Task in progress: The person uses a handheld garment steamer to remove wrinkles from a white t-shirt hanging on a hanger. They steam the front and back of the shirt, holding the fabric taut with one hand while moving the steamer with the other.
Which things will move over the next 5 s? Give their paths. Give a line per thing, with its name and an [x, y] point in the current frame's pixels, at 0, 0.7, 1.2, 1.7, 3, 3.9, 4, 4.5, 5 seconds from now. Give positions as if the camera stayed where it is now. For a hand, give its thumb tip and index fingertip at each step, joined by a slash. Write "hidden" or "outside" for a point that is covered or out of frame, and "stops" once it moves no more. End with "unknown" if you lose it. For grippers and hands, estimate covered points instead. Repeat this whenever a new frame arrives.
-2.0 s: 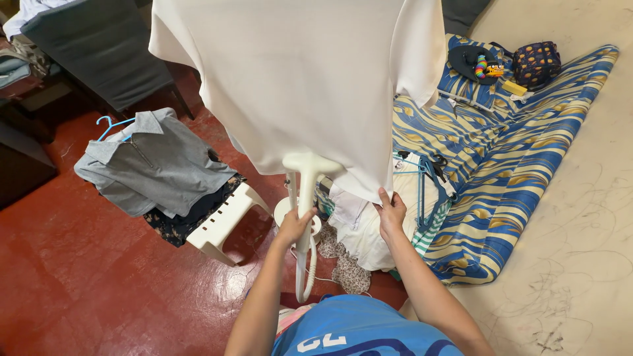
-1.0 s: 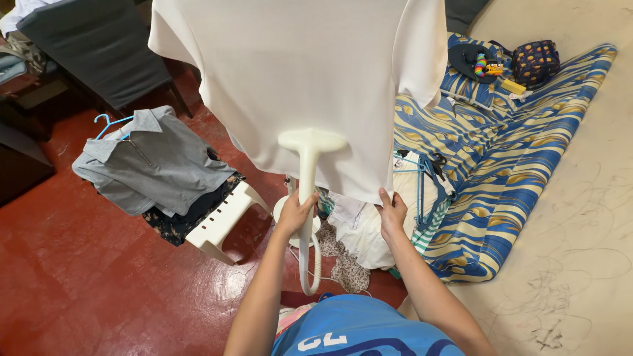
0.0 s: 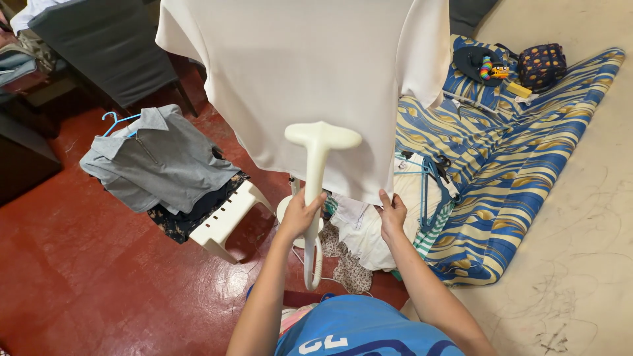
white garment steamer wand: [316, 164] [333, 183] [344, 142] [336, 186] [343, 136] [324, 207] [322, 207] [328, 177] [311, 163]
white t-shirt: [306, 79] [304, 79] [303, 78] [305, 79] [304, 75] [302, 76] [294, 71] stops
left hand: [324, 195]/[321, 199] [337, 215]/[330, 213] [351, 173]/[344, 177] [341, 213]/[331, 210] [351, 169]/[340, 173] [331, 232]/[322, 236] [330, 233]/[323, 236] [340, 206]/[327, 200] [261, 168]/[231, 151]
right hand: [382, 191]/[380, 192] [383, 197]/[378, 198] [382, 199]/[375, 198] [382, 199]/[376, 199] [378, 202]/[373, 203] [377, 199]/[376, 194] [367, 207]/[367, 201] [323, 228]/[323, 208] [299, 201]/[310, 189]

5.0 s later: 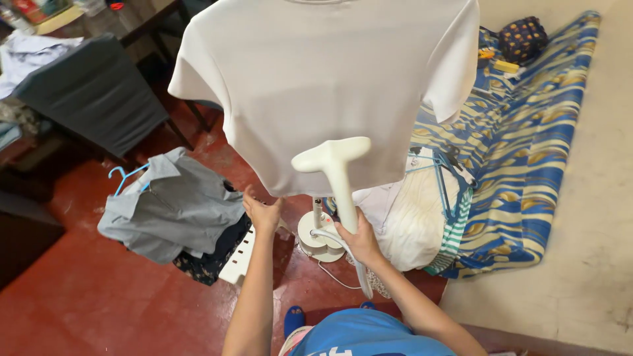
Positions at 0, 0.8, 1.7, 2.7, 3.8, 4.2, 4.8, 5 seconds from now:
white garment steamer wand: [338, 182] [315, 203] [284, 208] [312, 215] [286, 206] [326, 211] [265, 210] [272, 204]
white t-shirt: [322, 91] [302, 107] [289, 106] [286, 108] [275, 108] [276, 109] [286, 110] [283, 110]
left hand: [284, 197]/[250, 186] [264, 202]/[256, 195] [239, 206]/[238, 204] [222, 207]/[222, 206] [214, 216]/[214, 214] [210, 213]/[210, 212] [225, 213]/[224, 212] [225, 213]/[225, 212]
right hand: [335, 223]/[343, 208] [302, 246]/[313, 236] [289, 248]/[301, 230] [321, 251]/[333, 241] [306, 244]/[312, 226] [333, 252]/[345, 238] [288, 249]/[296, 232] [294, 241]/[300, 223]

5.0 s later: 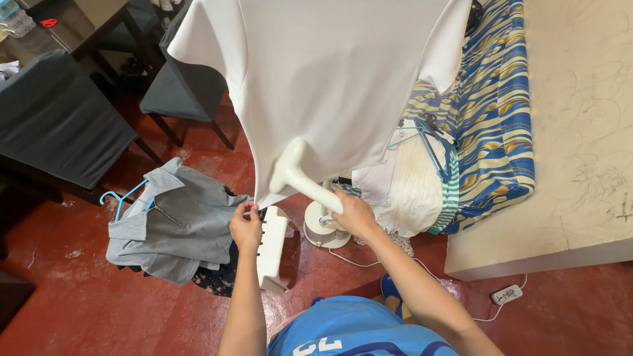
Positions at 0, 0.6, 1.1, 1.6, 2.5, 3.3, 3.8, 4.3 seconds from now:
white garment steamer wand: [304, 184] [374, 181] [302, 178] [354, 181] [370, 170] [353, 185] [369, 195] [313, 191]
white t-shirt: [322, 77] [315, 81] [315, 81] [317, 79] [315, 82] [309, 88] [315, 82] [312, 80]
left hand: [255, 206]/[254, 206] [248, 205]/[246, 205] [254, 210]/[252, 210] [248, 208]/[246, 208] [247, 211]/[245, 211] [229, 213]/[227, 213] [234, 208]/[231, 209] [237, 208]/[235, 207]
right hand: [334, 214]/[335, 196] [382, 216]/[390, 204] [330, 207]/[332, 193] [373, 212]/[376, 199] [367, 207]/[369, 203] [361, 217]/[366, 206] [377, 226]/[383, 219] [342, 212]/[343, 204]

